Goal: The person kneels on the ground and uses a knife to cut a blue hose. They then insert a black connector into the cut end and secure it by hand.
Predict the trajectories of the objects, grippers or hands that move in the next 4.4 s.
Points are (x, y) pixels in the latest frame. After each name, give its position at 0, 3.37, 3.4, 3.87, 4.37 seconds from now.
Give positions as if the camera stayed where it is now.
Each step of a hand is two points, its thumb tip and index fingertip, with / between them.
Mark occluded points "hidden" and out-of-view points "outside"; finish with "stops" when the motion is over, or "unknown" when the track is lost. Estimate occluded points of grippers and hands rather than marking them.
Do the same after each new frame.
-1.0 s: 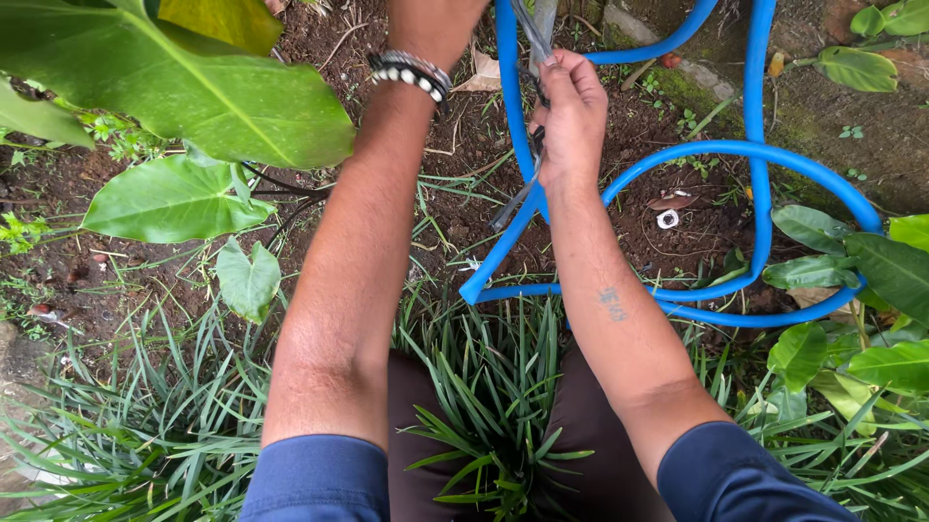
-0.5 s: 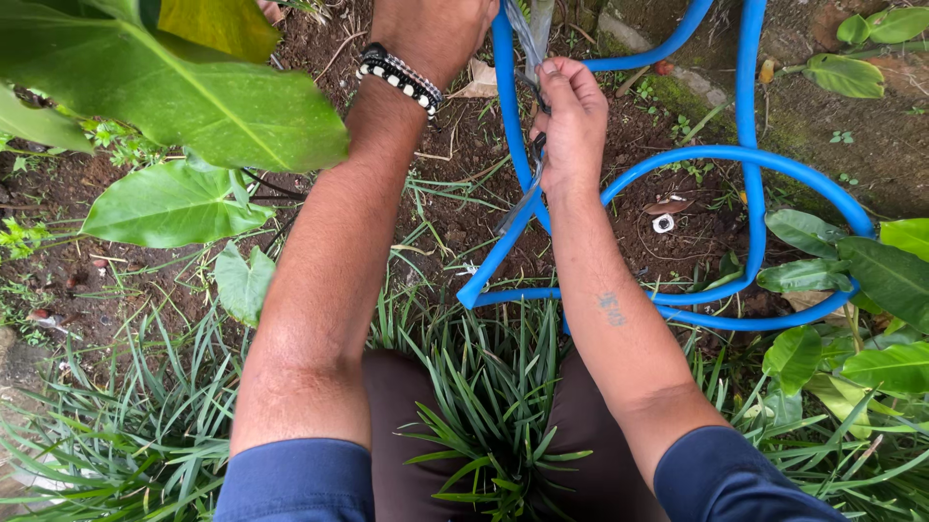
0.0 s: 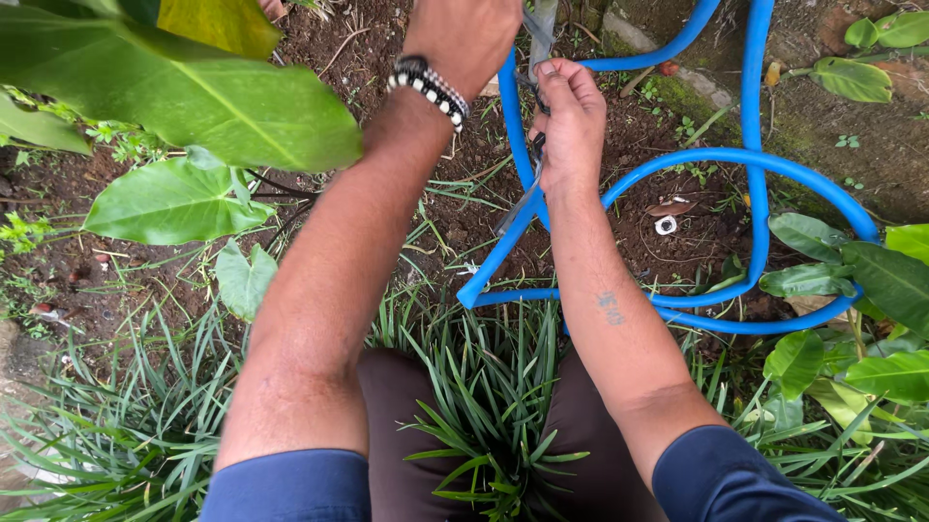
dark rubber strip: (537, 154) (512, 160) stops
grey plastic string: hidden (546, 27) (546, 27) (516, 51) (531, 27)
right hand: (549, 69)/(543, 72) (507, 77)/(521, 48) (506, 78)/(520, 47) (501, 86)/(523, 42) (499, 82)/(526, 36)

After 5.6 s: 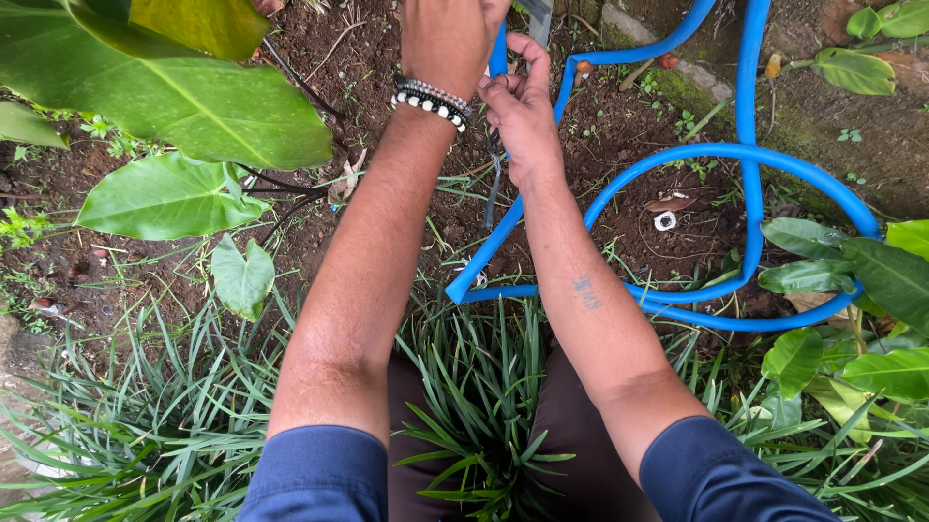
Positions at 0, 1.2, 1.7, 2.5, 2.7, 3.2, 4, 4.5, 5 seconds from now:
blue hose: hidden (481, 223) (476, 227) (445, 255) (421, 259) (418, 264) (436, 260) stops
dark rubber strip: (496, 160) (503, 183) (499, 193) (492, 213) (478, 210) (458, 215) (468, 186) (457, 201) (455, 208)
grey plastic string: hidden hidden hidden (417, 169) (412, 198) (419, 205) (436, 193) (415, 195) (416, 198)
right hand: (483, 84)/(511, 40) (485, 122)/(498, 103) (464, 171)/(485, 151) (466, 237)/(474, 205) (446, 214)/(449, 174) (419, 213)/(422, 187) (440, 174)/(438, 172) (417, 212)/(422, 188) (423, 207)/(421, 191)

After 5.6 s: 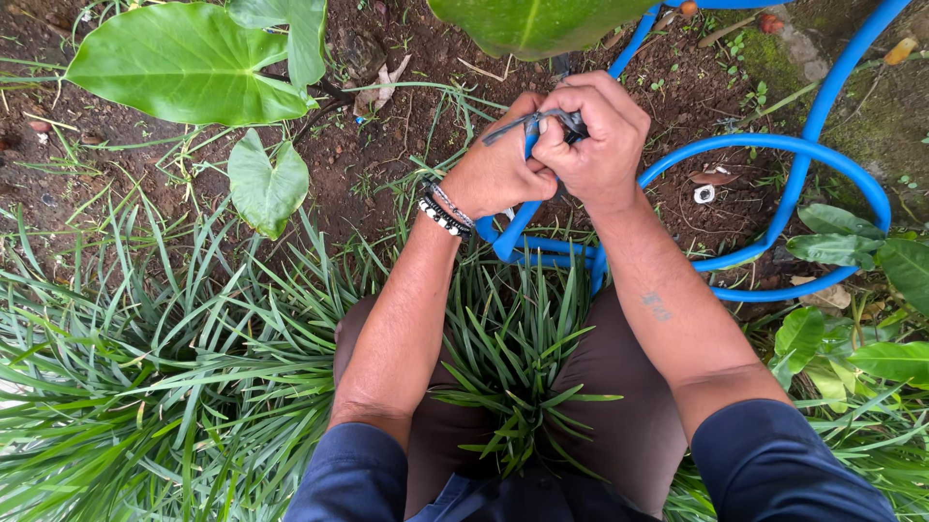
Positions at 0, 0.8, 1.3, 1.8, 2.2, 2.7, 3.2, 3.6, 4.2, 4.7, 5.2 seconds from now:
blue hose: (528, 212) (531, 191) (532, 193) (525, 198) (532, 193) (537, 201) (524, 209) stops
dark rubber strip: (573, 126) (557, 117) (577, 123) (588, 134) (594, 131) (559, 113) (541, 125) (528, 134) (542, 134) (535, 137) (533, 140)
grey plastic string: (528, 119) (504, 117) (530, 111) (535, 124) (542, 113) (513, 99) (486, 94) (464, 93) (501, 97) (476, 79) (486, 82)
left hand: (551, 183)/(551, 149) (498, 115)/(495, 101) (522, 116)/(537, 107) (531, 125)/(539, 86) (543, 133)/(543, 88) (520, 127)/(527, 84) (513, 135)/(499, 106) (496, 119)/(493, 111) (504, 128)/(492, 124) (499, 119)/(494, 109) (492, 123)/(479, 111)
right hand: (539, 116)/(553, 105) (512, 134)/(523, 83) (535, 119)/(543, 98) (544, 125)/(558, 109) (554, 115)/(575, 107) (541, 120)/(540, 82) (511, 124)/(513, 95) (509, 128)/(513, 93) (514, 118)/(526, 93) (509, 124)/(516, 95) (494, 123)/(509, 99)

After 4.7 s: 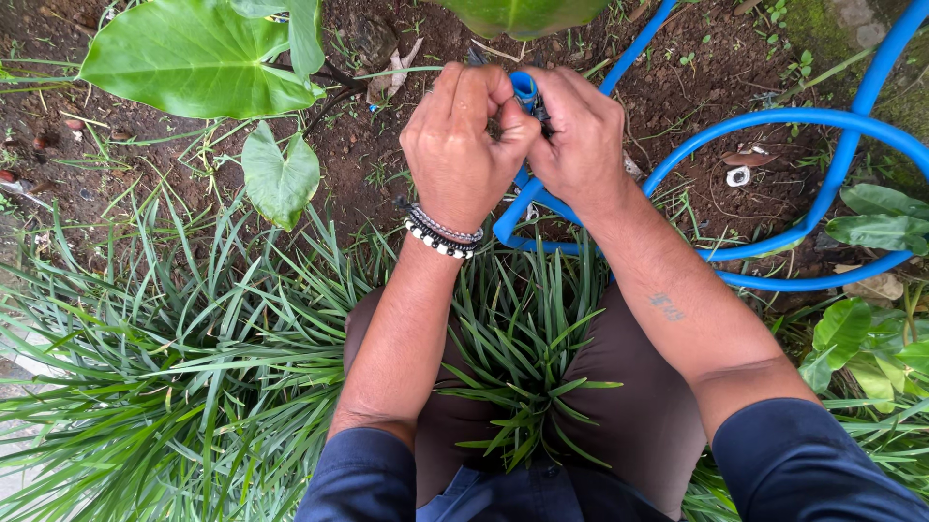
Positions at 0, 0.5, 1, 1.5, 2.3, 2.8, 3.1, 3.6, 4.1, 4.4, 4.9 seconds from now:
dark rubber strip: (543, 119) (540, 122) (548, 109) (542, 117) (545, 105) (542, 108) (546, 112) (540, 107) (558, 103) (597, 111) (590, 107)
grey plastic string: (478, 58) (488, 61) (499, 65) (488, 66) (472, 67) (478, 62) (486, 76) (497, 95) (513, 91) (518, 95) (518, 68)
left hand: (503, 100)/(496, 90) (497, 104)/(483, 92) (504, 103)/(499, 88) (502, 98)/(490, 89) (513, 103)/(500, 99) (505, 94)/(499, 91) (510, 101)/(494, 87) (500, 97)/(488, 80) (514, 94)/(519, 58) (498, 82)/(490, 66) (530, 91)/(475, 38)
right hand: (515, 105)/(521, 74) (499, 105)/(514, 79) (512, 96)/(527, 70) (510, 100)/(520, 75) (519, 98)/(527, 69) (519, 102)/(523, 71) (510, 99)/(524, 74) (506, 105)/(515, 75) (511, 106)/(532, 55) (547, 95)/(562, 80) (547, 97)/(565, 87)

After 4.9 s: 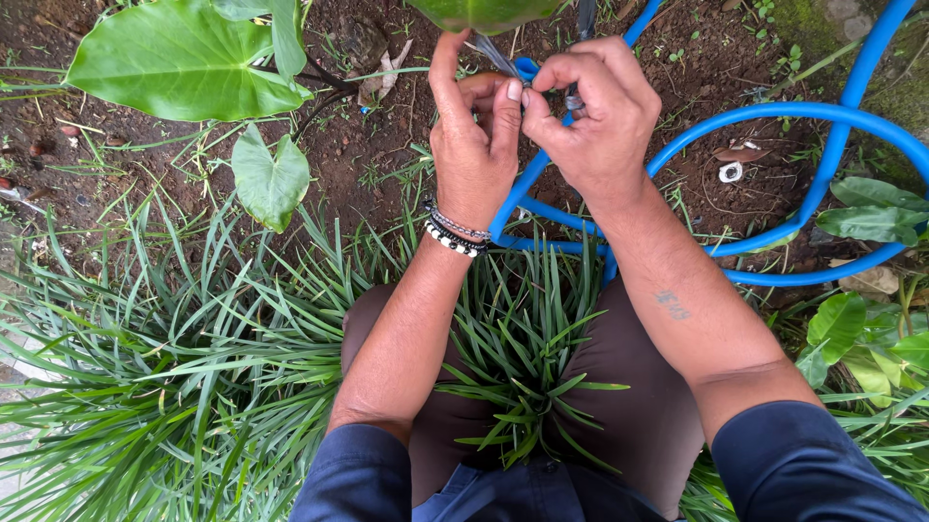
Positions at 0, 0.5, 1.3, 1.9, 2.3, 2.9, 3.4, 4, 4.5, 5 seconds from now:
blue hose: (528, 177) (535, 182) (533, 191) (533, 191) (531, 186) (532, 184) (529, 176) (540, 153) (558, 215) (565, 215)
dark rubber strip: (575, 101) (564, 103) (548, 110) (553, 105) (550, 107) (549, 105) (565, 101) (568, 97) (603, 107) (597, 109)
grey plastic string: (502, 64) (523, 57) (520, 54) (515, 51) (513, 47) (517, 64) (514, 72) (526, 81) (579, 77) (590, 93)
left hand: (514, 87)/(458, 35) (512, 86)/(498, 69) (494, 84)/(484, 79) (509, 90)/(497, 74) (505, 80)/(491, 80) (501, 84)/(508, 77) (508, 108)/(498, 99) (517, 101)/(498, 93) (557, 110)/(540, 95) (563, 122)/(542, 107)
right hand: (532, 93)/(548, 81) (535, 92)/(551, 83) (513, 100)/(523, 87) (516, 96)/(535, 85) (511, 91)/(527, 86) (533, 103)/(531, 73) (526, 97)/(533, 82) (522, 85)/(534, 81) (561, 108)/(570, 91) (567, 106)/(574, 92)

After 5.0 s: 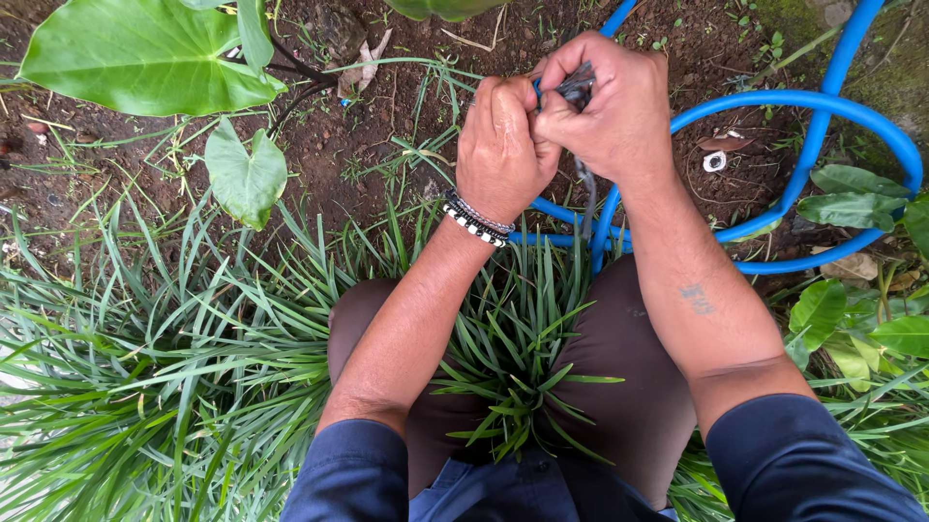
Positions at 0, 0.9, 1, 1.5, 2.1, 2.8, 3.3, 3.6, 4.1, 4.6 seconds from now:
dark rubber strip: (579, 99) (574, 146) (575, 146) (574, 97) (575, 97) (575, 92) (581, 159) (582, 158) (578, 155) (586, 150)
grey plastic string: (572, 83) (557, 78) (556, 77) (549, 86) (536, 109) (547, 80) (544, 72) (545, 71) (532, 80) (545, 61)
left hand: (545, 113)/(524, 98) (511, 113)/(503, 95) (517, 109)/(506, 96) (515, 100)/(498, 92) (504, 97)/(498, 86) (514, 98)/(501, 93) (509, 96)/(502, 80) (511, 88)/(501, 77) (505, 107)/(499, 91) (527, 101)/(509, 82)
right hand: (549, 97)/(555, 81) (533, 84)/(540, 75) (533, 84)/(537, 76) (529, 96)/(533, 78) (532, 101)/(535, 75) (524, 95)/(537, 72) (526, 86)/(540, 64) (529, 80)/(545, 60) (533, 82)/(543, 67) (541, 69)/(550, 51)

